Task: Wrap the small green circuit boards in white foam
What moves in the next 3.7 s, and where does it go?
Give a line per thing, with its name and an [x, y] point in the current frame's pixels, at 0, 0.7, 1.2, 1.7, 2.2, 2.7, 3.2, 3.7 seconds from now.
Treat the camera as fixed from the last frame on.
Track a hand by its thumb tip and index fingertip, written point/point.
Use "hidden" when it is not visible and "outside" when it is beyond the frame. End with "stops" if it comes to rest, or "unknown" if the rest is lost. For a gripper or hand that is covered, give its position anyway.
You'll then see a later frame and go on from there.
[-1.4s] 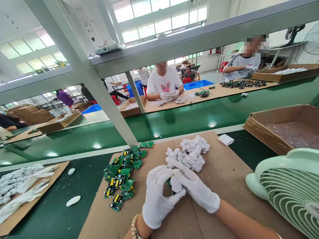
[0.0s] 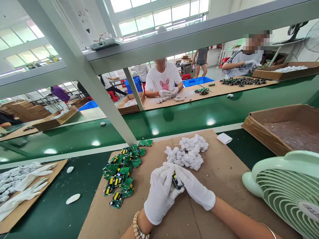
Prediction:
small green circuit board: [176, 182] [173, 178] [170, 176] [169, 178] [166, 180] [169, 183] [172, 181] hidden
white foam piece: [178, 187] [177, 180] [173, 176] [171, 175] [170, 177] [172, 179] [174, 178] hidden
left hand: [180, 185]/[174, 165] [179, 185]/[174, 163] [177, 183]/[169, 164] [176, 180]/[169, 165] [177, 179]/[169, 166] [176, 178]/[171, 168] [179, 179]/[171, 168] [170, 175]/[158, 151]
right hand: [174, 168]/[164, 162] [175, 162]/[163, 160] [173, 166]/[162, 161] [170, 167]/[163, 161] [170, 166]/[165, 158] [170, 167]/[164, 161] [169, 168]/[162, 163] [163, 170]/[163, 153]

